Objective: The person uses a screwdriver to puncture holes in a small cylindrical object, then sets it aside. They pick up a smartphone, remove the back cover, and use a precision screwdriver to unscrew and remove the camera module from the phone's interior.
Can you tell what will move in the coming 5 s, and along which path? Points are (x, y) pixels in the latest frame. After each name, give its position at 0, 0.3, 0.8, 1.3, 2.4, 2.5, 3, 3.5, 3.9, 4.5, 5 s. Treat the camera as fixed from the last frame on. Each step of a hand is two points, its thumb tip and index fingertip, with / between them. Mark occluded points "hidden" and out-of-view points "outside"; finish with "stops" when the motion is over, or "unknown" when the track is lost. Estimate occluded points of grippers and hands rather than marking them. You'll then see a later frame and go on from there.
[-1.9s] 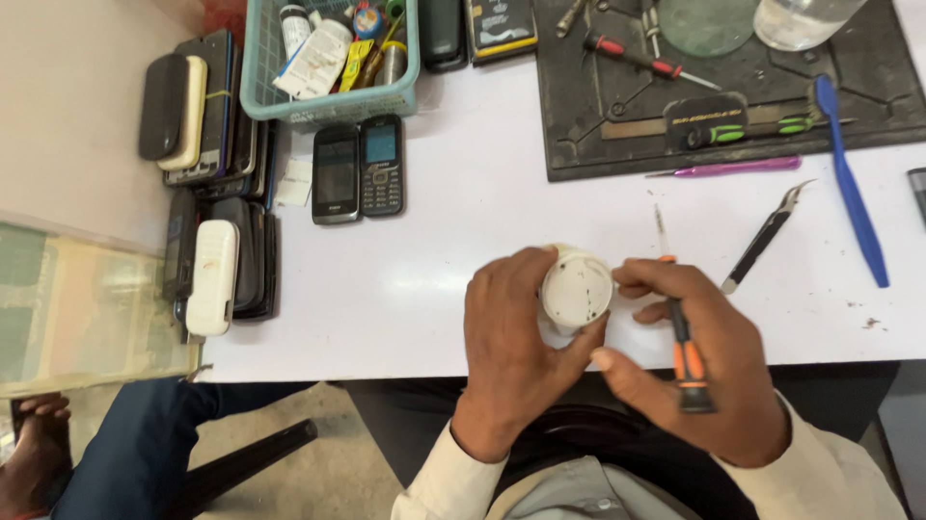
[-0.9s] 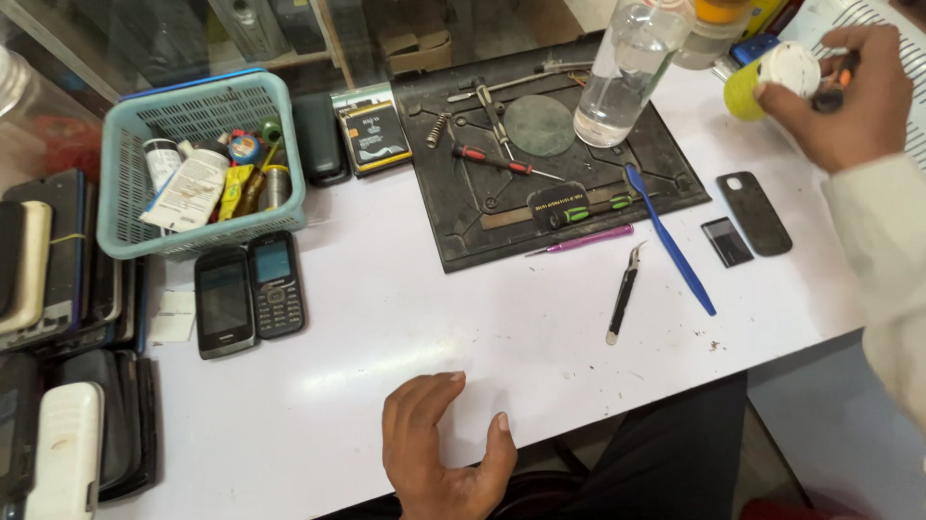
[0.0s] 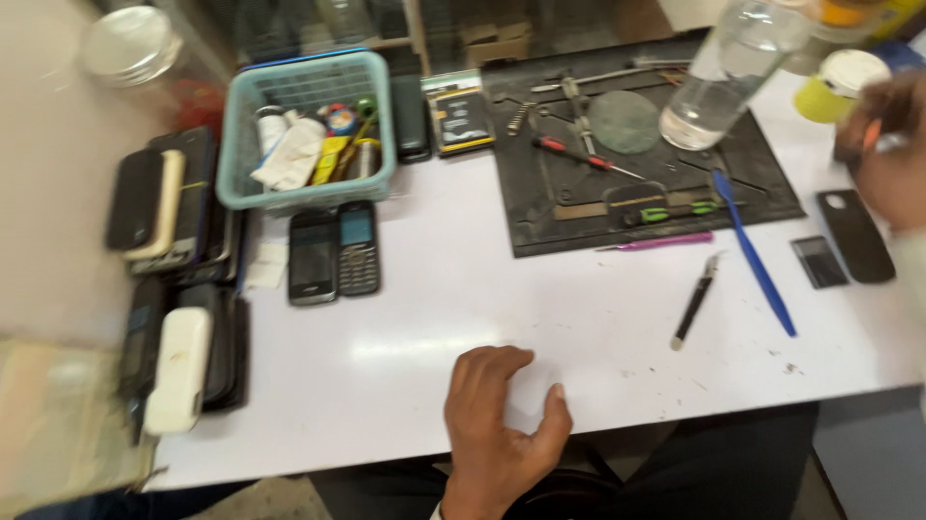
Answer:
orange and black screwdriver: (864, 139) (579, 337) (427, 347) (482, 353) (501, 348) (503, 347) (562, 338) (608, 318) stops
Samsung smartphone: hidden hidden hidden hidden (134, 173) (135, 168) (476, 311) (500, 344) (534, 327) (543, 353) (523, 352)
gold phone back cover: hidden hidden hidden hidden (138, 172) (135, 168) (476, 311) (500, 344) (534, 327) (540, 353) hidden
left hand: (555, 390)/(530, 359) (547, 380)/(525, 347) (397, 370)/(377, 347) (392, 317)/(377, 310) (98, 163)/(85, 190) (73, 185)/(76, 216) (389, 335)/(415, 344) (429, 360)/(443, 342) (517, 374)/(497, 330) (565, 368)/(521, 311) (520, 363)/(533, 314)
right hand: (846, 118)/(859, 111) (588, 337)/(558, 286) (461, 321)/(424, 299) (512, 339)/(475, 311) (512, 333)/(481, 308) (512, 332)/(481, 307) (568, 334)/(554, 295) (596, 322)/(599, 275) (557, 393)/(555, 368) (566, 419)/(574, 375) (577, 451)/(589, 376)

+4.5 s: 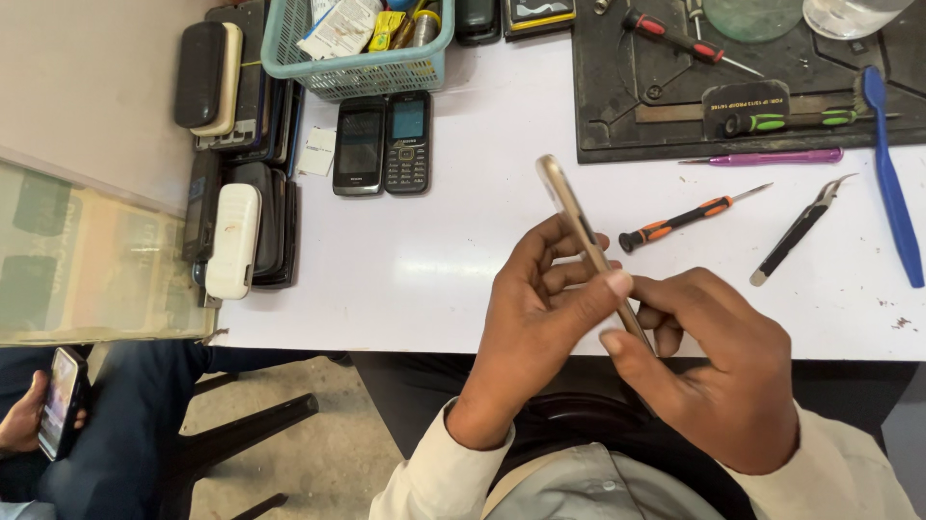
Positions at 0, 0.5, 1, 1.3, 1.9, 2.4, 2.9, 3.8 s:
Samsung smartphone: (596, 260) (574, 256) (565, 260) (566, 265) (599, 237) (606, 263) (638, 316) (697, 385)
gold phone back cover: (593, 260) hidden hidden hidden hidden (610, 263) (642, 319) (700, 390)
left hand: (620, 276)/(578, 216) (568, 263)/(592, 218) (519, 254)/(595, 218) (514, 264)/(593, 220) (630, 276)/(605, 211) (621, 292)/(599, 208) (629, 344)/(639, 276) (701, 387)/(708, 372)
right hand: (611, 332)/(629, 288) (619, 365)/(646, 291) (616, 351)/(636, 301) (642, 354)/(638, 297) (626, 319)/(647, 285) (602, 363)/(639, 308) (743, 268)/(751, 247) (811, 308)/(804, 311)

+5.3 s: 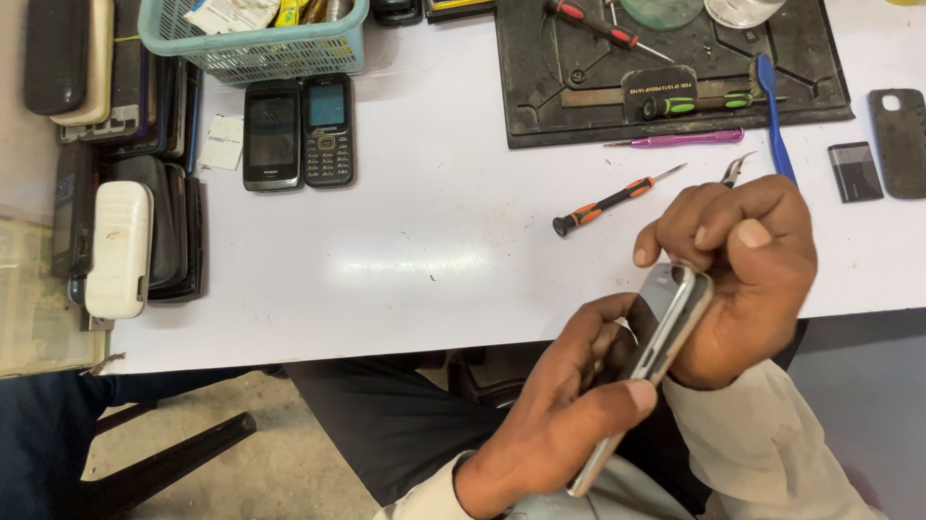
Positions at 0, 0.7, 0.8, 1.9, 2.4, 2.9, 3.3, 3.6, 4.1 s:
orange and black screwdriver: (613, 201) (613, 201) (613, 201) (613, 201) (613, 201) (613, 201) (568, 217) (635, 179) (674, 170)
Samsung smartphone: (644, 368) (610, 342) (610, 343) (537, 304) (404, 272) (390, 293) (409, 260) (477, 254) (528, 252)
gold phone back cover: (654, 373) (616, 347) (615, 348) (601, 344) (618, 224) (440, 99) (439, 110) stops
left hand: (641, 390)/(640, 310) (637, 316)/(635, 271) (633, 320)/(635, 272) (514, 242)/(580, 224) (321, 234)/(419, 189) (338, 269)/(378, 222) (343, 266)/(390, 247) (404, 257)/(440, 248) (476, 277)/(482, 245)
right hand: (757, 228)/(716, 253) (682, 201)/(658, 225) (680, 205)/(656, 234) (713, 200)/(684, 276) (703, 182)/(718, 199) (445, 159)/(455, 137) (570, 225)/(556, 200) (652, 183)/(632, 162) (571, 312)/(584, 209)

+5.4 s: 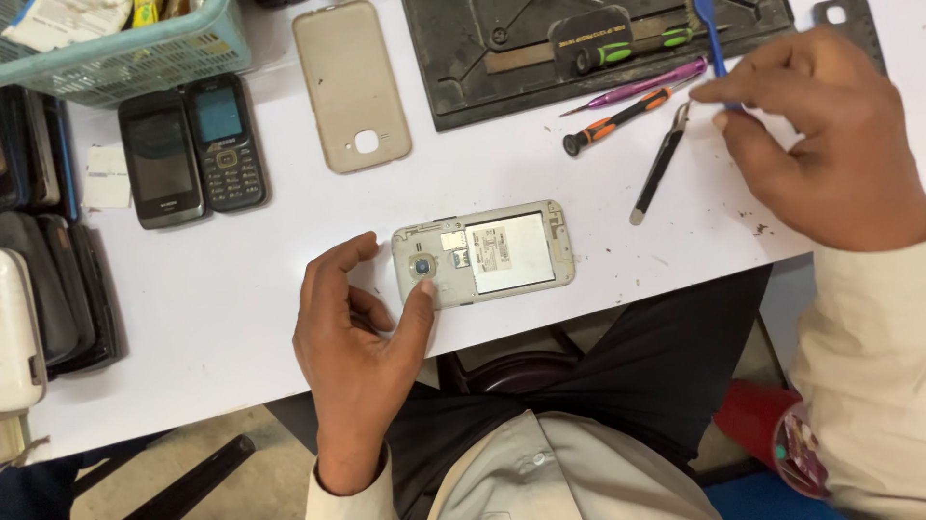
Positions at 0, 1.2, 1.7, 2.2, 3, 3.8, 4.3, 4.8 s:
Samsung smartphone: (485, 254) (481, 256) (490, 228) (487, 231) (487, 232) (487, 232) (484, 232) (486, 240)
purple precision screwdriver: (641, 87) (621, 81) (607, 180) (522, 244) (516, 234) (511, 231) (515, 239) (519, 236)
left hand: (428, 289)/(372, 245) (456, 307)/(389, 216) (475, 279)/(400, 202) (468, 286)/(395, 210) stops
right hand: (727, 119)/(707, 95) (632, 94)/(632, 73) (616, 194)/(617, 169) (524, 241)/(535, 215) (516, 241)/(529, 212) (502, 232)/(523, 213) (526, 245)/(529, 210) (531, 240)/(549, 205)

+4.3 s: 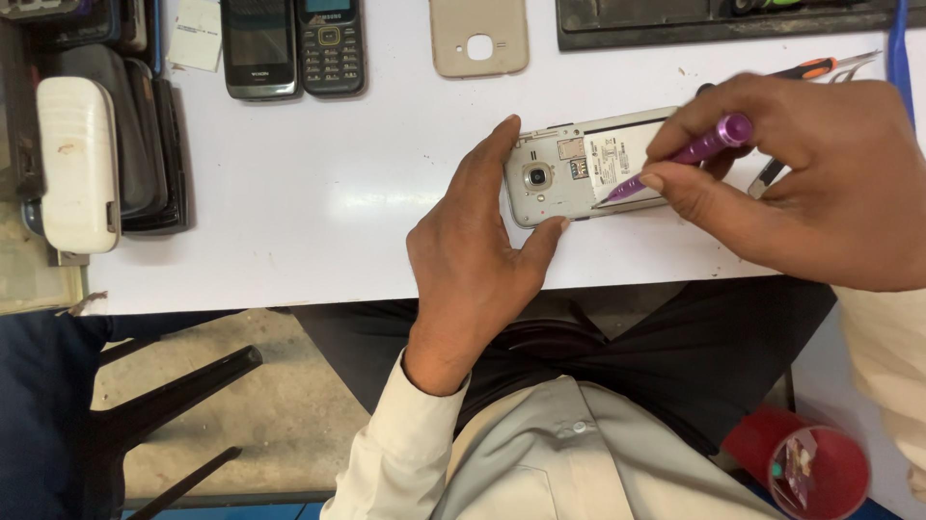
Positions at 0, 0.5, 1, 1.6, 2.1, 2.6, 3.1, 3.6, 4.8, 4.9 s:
Samsung smartphone: (598, 168) (598, 177) (585, 186) (592, 200) (586, 190) stops
purple precision screwdriver: (673, 163) (656, 164) (611, 198) (611, 199) (607, 200) (635, 177) (628, 168) (627, 167) (616, 172) (624, 170)
left hand: (557, 223)/(508, 119) (558, 225)/(513, 122) (556, 225)/(514, 135) (574, 237)/(575, 159) (609, 218)/(618, 183) (611, 224)/(611, 198) (609, 219)/(610, 197) (609, 214)/(608, 205) (605, 214)/(591, 211) (602, 218)/(603, 202)
right hand: (656, 184)/(667, 146) (650, 185)/(679, 150) (630, 199)/(629, 162) (663, 183)/(636, 178) (619, 190)/(619, 171) (606, 199)/(633, 167) (614, 191)/(626, 157) (649, 170)/(623, 151) (632, 192)/(618, 146) (621, 185)/(623, 153)

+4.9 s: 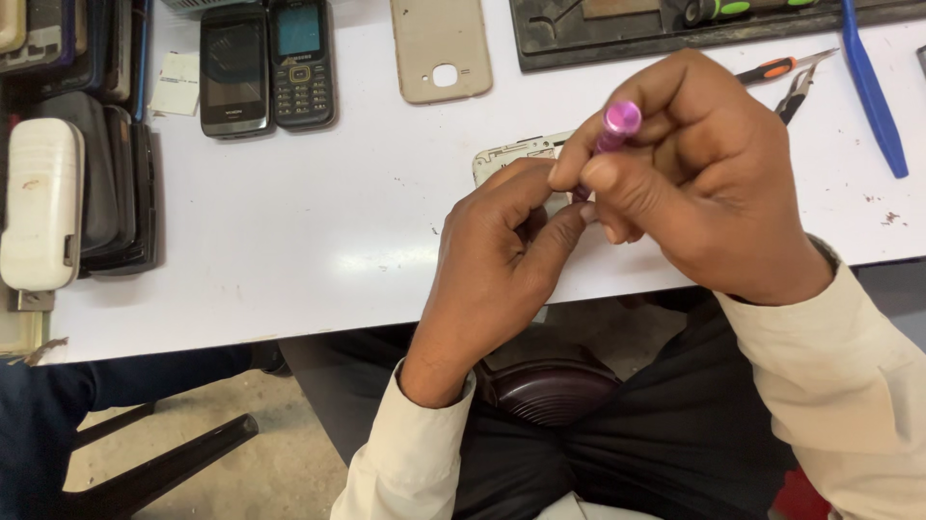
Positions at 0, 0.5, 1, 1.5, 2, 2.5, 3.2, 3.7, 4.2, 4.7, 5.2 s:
Samsung smartphone: (543, 162) (543, 162) (543, 162) (543, 162) (543, 162) (543, 162) (543, 162) (566, 181) (571, 180) (576, 181) (584, 178)
purple precision screwdriver: (602, 152) (498, 124) (469, 106) (474, 107) (479, 112) (460, 113) (501, 112) (619, 49) (583, 55) (571, 59) (581, 63)
left hand: (587, 212)/(587, 197) (540, 177)/(553, 157) (515, 163)/(532, 161) (514, 164)/(531, 161) (517, 166)/(530, 168) (504, 160)/(521, 162) (528, 165)/(534, 144) (522, 201)/(506, 127) (524, 215)/(494, 114) (526, 213)/(500, 116) (552, 159)/(535, 103)
right hand: (598, 159)/(597, 131) (602, 193)/(608, 172) (576, 223)/(593, 203) (577, 229)/(589, 197) (575, 217)/(588, 195) (585, 97)/(612, 87) (568, 23)/(560, 16) (620, 57)/(635, 39) (560, 76)/(585, 63) (550, 88)/(576, 69) (569, 92)/(553, 77)

